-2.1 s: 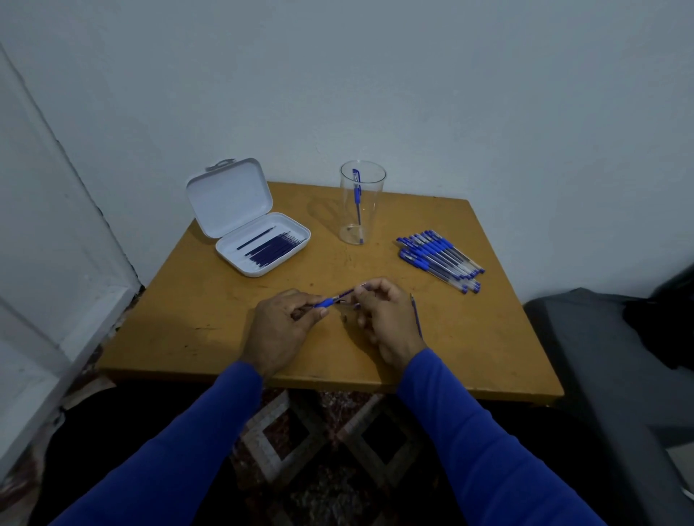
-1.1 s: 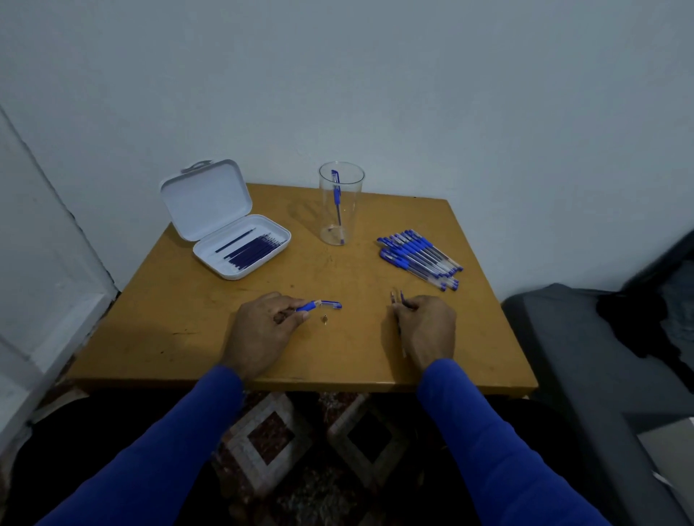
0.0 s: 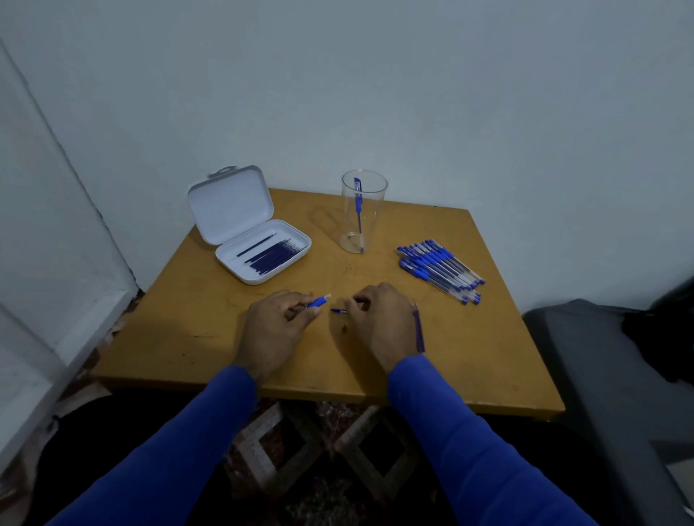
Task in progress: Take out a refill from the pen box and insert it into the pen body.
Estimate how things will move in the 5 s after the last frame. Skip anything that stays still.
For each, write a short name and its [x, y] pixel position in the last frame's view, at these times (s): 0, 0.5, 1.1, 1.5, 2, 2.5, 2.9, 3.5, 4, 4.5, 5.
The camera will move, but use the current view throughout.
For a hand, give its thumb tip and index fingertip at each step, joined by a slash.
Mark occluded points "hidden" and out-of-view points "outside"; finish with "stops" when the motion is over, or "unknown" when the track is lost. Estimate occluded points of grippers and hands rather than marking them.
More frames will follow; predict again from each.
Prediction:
clear pen barrel with blue grip: [305, 306] [217, 267] [195, 264] [198, 264] [200, 263] [265, 283] [307, 303] [321, 307] [322, 305] [324, 310] [328, 317]
small metal pen tip: [344, 328] [344, 328] [344, 328] [344, 328] [344, 328] [344, 328] hidden hidden hidden hidden [362, 310]
blue ink refill: [256, 245] [256, 245] [254, 245] [253, 245] [251, 245] [295, 243] [363, 257] [369, 274] [333, 299] hidden hidden
left hand: [317, 306]/[316, 294] [225, 268]/[219, 255] [198, 263]/[197, 252] [199, 265]/[197, 253] [204, 261]/[203, 252] [270, 283]/[271, 269] [314, 301]/[317, 286] [326, 307]/[332, 289] [328, 304]/[332, 288] [330, 309]/[333, 292] [334, 318]/[338, 302]
right hand: [349, 294]/[355, 293] [271, 257]/[266, 254] [254, 247]/[245, 250] [251, 249]/[243, 244] [259, 245]/[244, 240] [296, 262]/[294, 262] [354, 262]/[352, 270] [351, 282]/[350, 292] [352, 277]/[346, 295] [345, 319]/[339, 318] [366, 307]/[362, 302]

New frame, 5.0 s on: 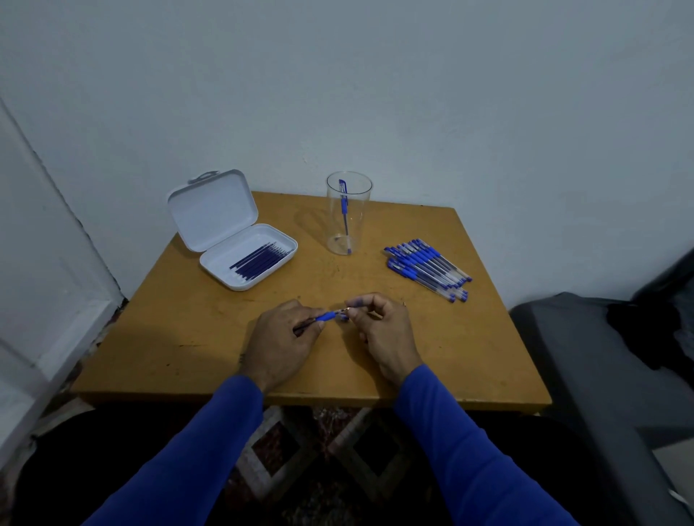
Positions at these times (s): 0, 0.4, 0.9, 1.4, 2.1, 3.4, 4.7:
small metal pen tip: [349, 311] [349, 315] [346, 313] [344, 315] [346, 314] [334, 302] hidden
right hand: [353, 309]/[350, 304] [349, 312]/[343, 309] [344, 312]/[340, 308] [345, 310]/[342, 313] [344, 311]/[342, 306] [333, 314]/[336, 301] [346, 308]/[340, 296]

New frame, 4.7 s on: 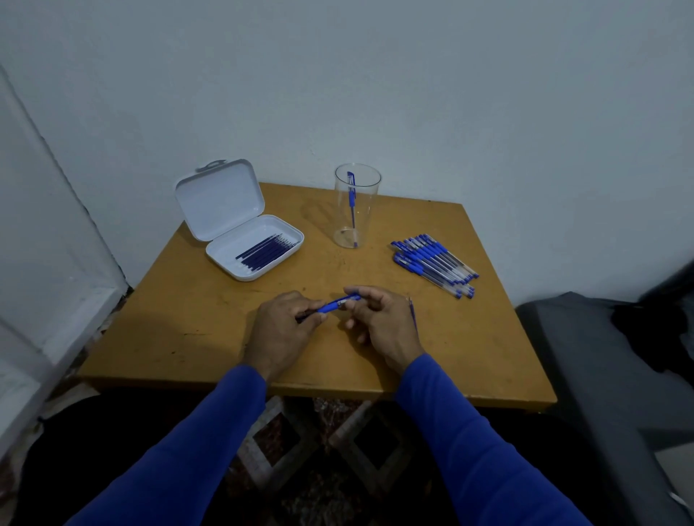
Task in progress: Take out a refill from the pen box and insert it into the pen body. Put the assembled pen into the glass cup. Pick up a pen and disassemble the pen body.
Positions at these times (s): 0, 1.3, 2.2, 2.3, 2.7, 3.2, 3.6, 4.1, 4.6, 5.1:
clear pen barrel with blue grip: [321, 310] [365, 219] [361, 210] [361, 211] [350, 211] stops
blue and clear pen cap: [349, 298] [383, 192] [363, 181] [362, 182] [341, 190] stops
clear pen barrel with blue grip: [426, 278] hidden hidden hidden hidden hidden [423, 283] [408, 272] [322, 309] [309, 313]
blue and clear pen cap: [402, 260] [402, 260] [402, 260] [402, 260] [402, 260] [402, 260] [401, 264] [390, 251] [340, 271] [337, 297]
left hand: [323, 312]/[323, 297] [336, 276]/[334, 256] [344, 264]/[340, 250] [344, 264]/[340, 249] [344, 265]/[341, 256] [384, 274]/[381, 261] [383, 276]/[380, 263] [377, 280]/[376, 262] [318, 292]/[328, 281] [315, 314]/[319, 297]
right hand: [352, 301]/[347, 289] [380, 193]/[381, 180] [366, 174]/[361, 177] [364, 174]/[360, 176] [386, 170]/[380, 169] [425, 273]/[422, 271] [421, 281]/[424, 274] [401, 271]/[401, 251] [321, 292]/[334, 260] [331, 299]/[331, 292]

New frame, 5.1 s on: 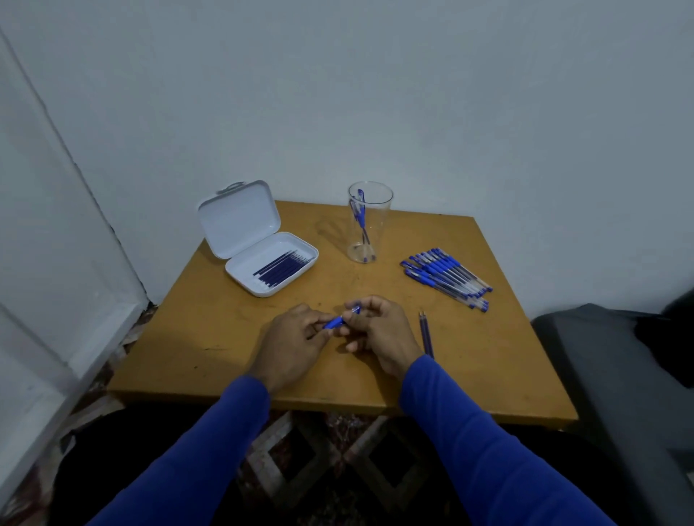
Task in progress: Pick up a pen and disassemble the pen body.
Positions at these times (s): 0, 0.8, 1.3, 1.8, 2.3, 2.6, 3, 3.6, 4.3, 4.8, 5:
blue and clear pen cap: [351, 312] [358, 322] [357, 328] [366, 317] [351, 324] [350, 321] stops
small metal pen tip: hidden hidden hidden [348, 323] [348, 319] [347, 321] [351, 324] [351, 326] [361, 317] [361, 319] hidden
left hand: [330, 329]/[334, 312] [334, 335]/[340, 328] [334, 335]/[344, 331] [332, 331]/[339, 321] [332, 329]/[337, 316] stops
right hand: [345, 315]/[345, 307] [351, 322]/[347, 320] [353, 325]/[345, 323] [363, 311]/[362, 304] [358, 302]/[356, 309] [348, 309]/[351, 327] [350, 326]/[350, 307] [352, 319]/[350, 324] [365, 313]/[360, 312] [364, 323]/[360, 316] [368, 319]/[363, 312]

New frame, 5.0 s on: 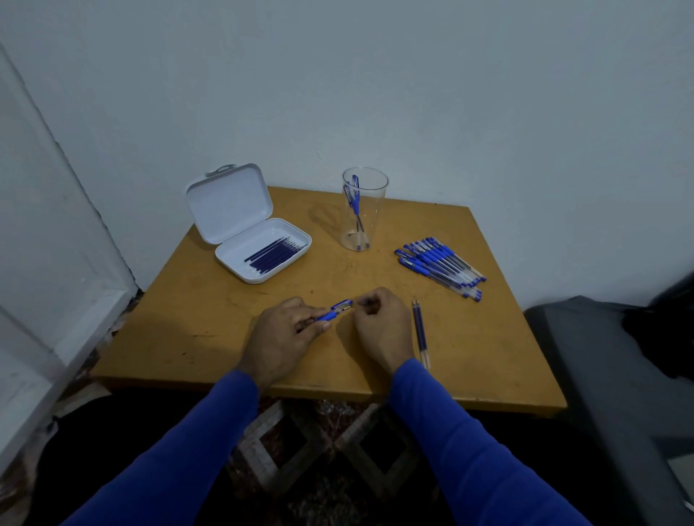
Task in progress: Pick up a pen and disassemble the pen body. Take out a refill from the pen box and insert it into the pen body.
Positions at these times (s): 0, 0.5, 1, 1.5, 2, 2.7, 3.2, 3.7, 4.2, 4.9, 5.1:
clear pen barrel with blue grip: [318, 320] [317, 318] [318, 319] [316, 320] [318, 318] [316, 318] [316, 317] [261, 288] [204, 274] stops
blue ink refill: [340, 311] [344, 305] [363, 298] [390, 307] [417, 313] [417, 314] [417, 312] [414, 317] stops
left hand: [327, 320]/[328, 302] [326, 319]/[328, 302] [327, 320]/[328, 302] [327, 318]/[327, 302] [326, 318]/[328, 302] [326, 318]/[327, 302] [326, 318]/[327, 301] [273, 287]/[271, 272] [211, 270]/[211, 260] stops
right hand: [361, 307]/[357, 300] [367, 292]/[360, 297] [369, 290]/[364, 292] [397, 283]/[400, 275] [412, 313]/[416, 313] [413, 311]/[420, 307] [412, 308]/[418, 305] [314, 277]/[318, 270] [268, 251]/[256, 249] [257, 250]/[251, 251] [256, 248]/[253, 250]

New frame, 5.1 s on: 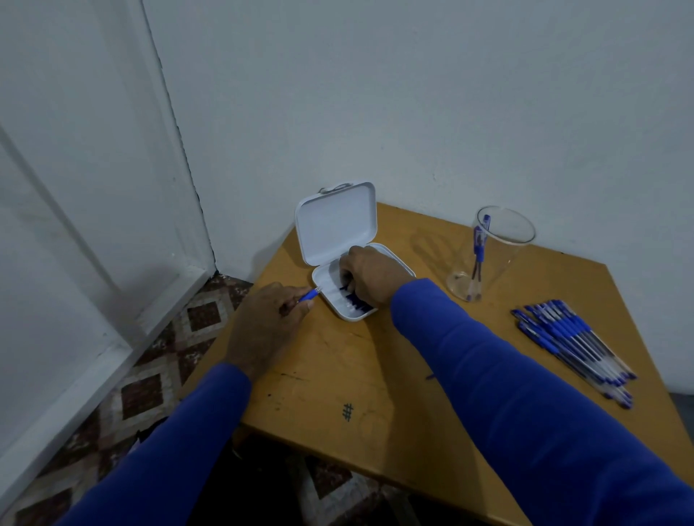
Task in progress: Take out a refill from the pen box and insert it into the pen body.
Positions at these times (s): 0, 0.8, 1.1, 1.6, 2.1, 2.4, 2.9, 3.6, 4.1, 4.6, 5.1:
clear pen barrel with blue grip: [299, 300] [349, 321] [403, 357] [453, 384] [450, 387] [448, 390] [439, 386] [437, 390] stops
small metal pen tip: [465, 391] [465, 391] [465, 391] [465, 391] [465, 391] [465, 391] [465, 391] [488, 384] [490, 389] [482, 397] [476, 396]
blue ink refill: [349, 285] [404, 312] [485, 320] [538, 363] [529, 362] [502, 374] [449, 383] hidden hidden hidden hidden
left hand: [308, 298]/[303, 284] [361, 325]/[359, 307] [420, 359]/[423, 341] [471, 390]/[475, 368] [465, 394]/[469, 372] [462, 394]/[468, 373] [455, 389]/[455, 364] [452, 395]/[455, 373] stops
right hand: [355, 278]/[350, 279] [399, 326]/[392, 321] [470, 329]/[458, 334] [537, 356]/[524, 365] [526, 358]/[513, 365] [493, 370]/[480, 381] [524, 358]/[490, 369] [495, 378]/[489, 373] [496, 387]/[489, 379] [485, 388]/[477, 388] [481, 384]/[471, 397]

